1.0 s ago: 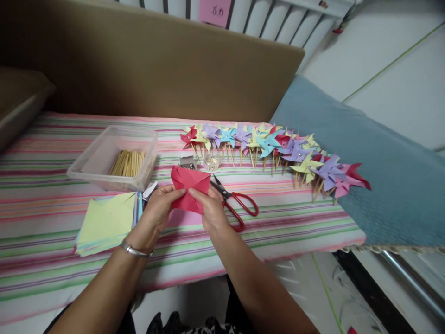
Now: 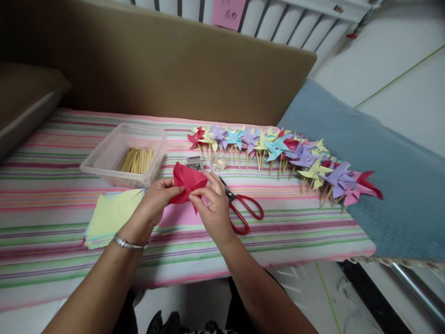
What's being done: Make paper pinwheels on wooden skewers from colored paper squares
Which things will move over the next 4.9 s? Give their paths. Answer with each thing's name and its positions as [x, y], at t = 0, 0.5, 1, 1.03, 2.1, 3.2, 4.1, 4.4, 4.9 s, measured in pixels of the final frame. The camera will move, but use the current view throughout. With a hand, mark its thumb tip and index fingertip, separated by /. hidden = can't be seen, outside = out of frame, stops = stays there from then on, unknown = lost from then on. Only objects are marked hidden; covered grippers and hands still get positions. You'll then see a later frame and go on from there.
red paper pinwheel: [188, 185] [193, 188] [194, 189] [194, 189] [200, 205] [184, 186] [187, 189] [190, 192] [190, 192]
left hand: [189, 187]/[186, 186] [195, 193]/[192, 190] [195, 194]/[192, 194] [195, 195]/[192, 194] [199, 205]/[196, 203] [185, 184]/[180, 184] [191, 188]/[188, 187] [196, 192]/[192, 190] [197, 193]/[193, 193]
right hand: [192, 195]/[190, 196] [194, 194]/[194, 196] [195, 194]/[196, 196] [195, 194]/[196, 196] [198, 205]/[197, 193] [206, 190]/[207, 175] [194, 195]/[193, 197] stops

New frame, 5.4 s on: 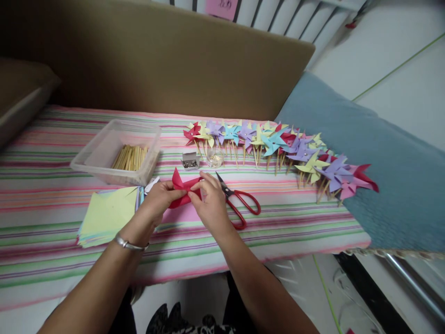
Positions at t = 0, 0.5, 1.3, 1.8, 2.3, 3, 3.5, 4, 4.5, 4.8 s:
red paper pinwheel: [186, 189] [194, 203] [193, 188] [180, 186] [174, 182] [183, 188] [183, 190] [186, 191] [183, 187] [187, 190]
left hand: [191, 191]/[187, 188] [195, 207]/[194, 207] [199, 189]/[198, 189] [184, 183]/[180, 182] [175, 181]/[172, 179] [189, 188]/[186, 186] [190, 189]/[186, 188] [193, 190]/[189, 189] [187, 187]/[185, 186] [192, 191]/[189, 188]
right hand: [193, 191]/[193, 189] [198, 205]/[188, 185] [197, 188]/[201, 174] [194, 192]/[196, 171] [193, 193]/[186, 178] [189, 193]/[191, 194] [191, 192]/[190, 195] [193, 192]/[193, 195] [193, 187]/[195, 185] [189, 193]/[195, 197]

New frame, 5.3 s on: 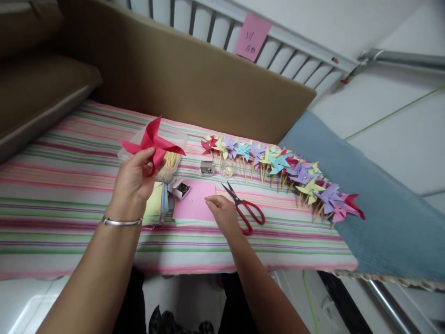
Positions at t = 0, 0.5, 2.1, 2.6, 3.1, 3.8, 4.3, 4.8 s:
red paper pinwheel: [153, 147] [136, 143] hidden hidden [205, 177] [208, 185] stops
small metal pin: hidden hidden hidden hidden [222, 183] [212, 187] [212, 188] hidden
left hand: [156, 150]/[148, 155] [142, 146]/[132, 156] unknown
right hand: [208, 200]/[205, 200] [184, 190]/[184, 190] unknown

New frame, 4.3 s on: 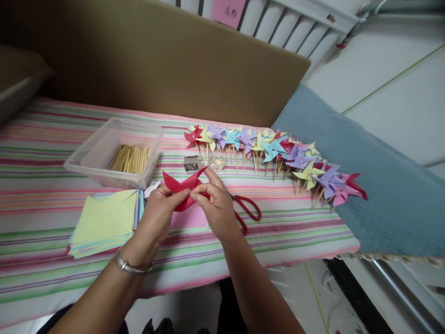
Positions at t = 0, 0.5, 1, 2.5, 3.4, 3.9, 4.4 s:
red paper pinwheel: [186, 191] [187, 190] [188, 192] [190, 195] [181, 237] hidden [81, 208]
left hand: [193, 189]/[191, 187] [194, 190]/[193, 185] [195, 192]/[193, 187] [196, 193]/[194, 189] [164, 244]/[170, 229] unknown
right hand: [194, 194]/[190, 194] [194, 193]/[193, 194] [195, 193]/[195, 195] [195, 194]/[196, 189] [152, 157]/[149, 158] unknown

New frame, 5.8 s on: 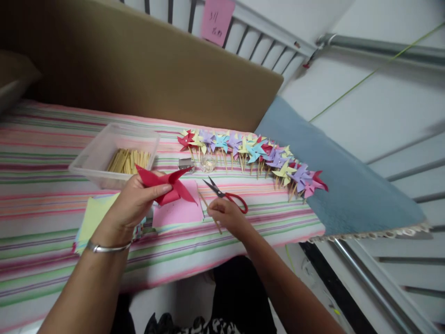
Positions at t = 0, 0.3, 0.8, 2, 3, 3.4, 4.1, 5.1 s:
red paper pinwheel: [169, 186] [179, 196] [198, 195] [194, 194] stops
wooden skewer: [211, 212] [198, 190] [202, 189] [199, 188] stops
left hand: [174, 186]/[168, 190] [181, 194]/[178, 195] [197, 192]/[198, 191] [187, 188]/[193, 187] stops
right hand: [206, 212]/[206, 213] [195, 184]/[195, 184] [202, 185]/[193, 186] [200, 189]/[193, 188] stops

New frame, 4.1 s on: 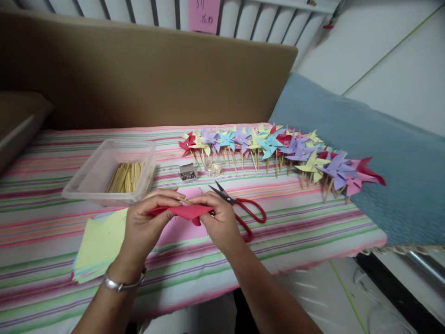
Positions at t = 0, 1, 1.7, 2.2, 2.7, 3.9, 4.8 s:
red paper pinwheel: [186, 212] [186, 212] [185, 210] [184, 211] [184, 211] [179, 216] [268, 317]
wooden skewer: [191, 204] [190, 204] [189, 204] [189, 203] [187, 204] [206, 244] outside
small metal pin: hidden hidden hidden hidden hidden [179, 214] [268, 317]
left hand: [180, 206]/[182, 206] [179, 207]/[182, 206] [179, 206]/[181, 207] [178, 208]/[177, 209] [177, 208]/[176, 208] [141, 237]/[124, 202] unknown
right hand: [195, 206]/[186, 204] [195, 206]/[186, 204] [195, 205]/[186, 205] [195, 207]/[185, 208] [195, 207]/[185, 211] [210, 264]/[211, 264] outside

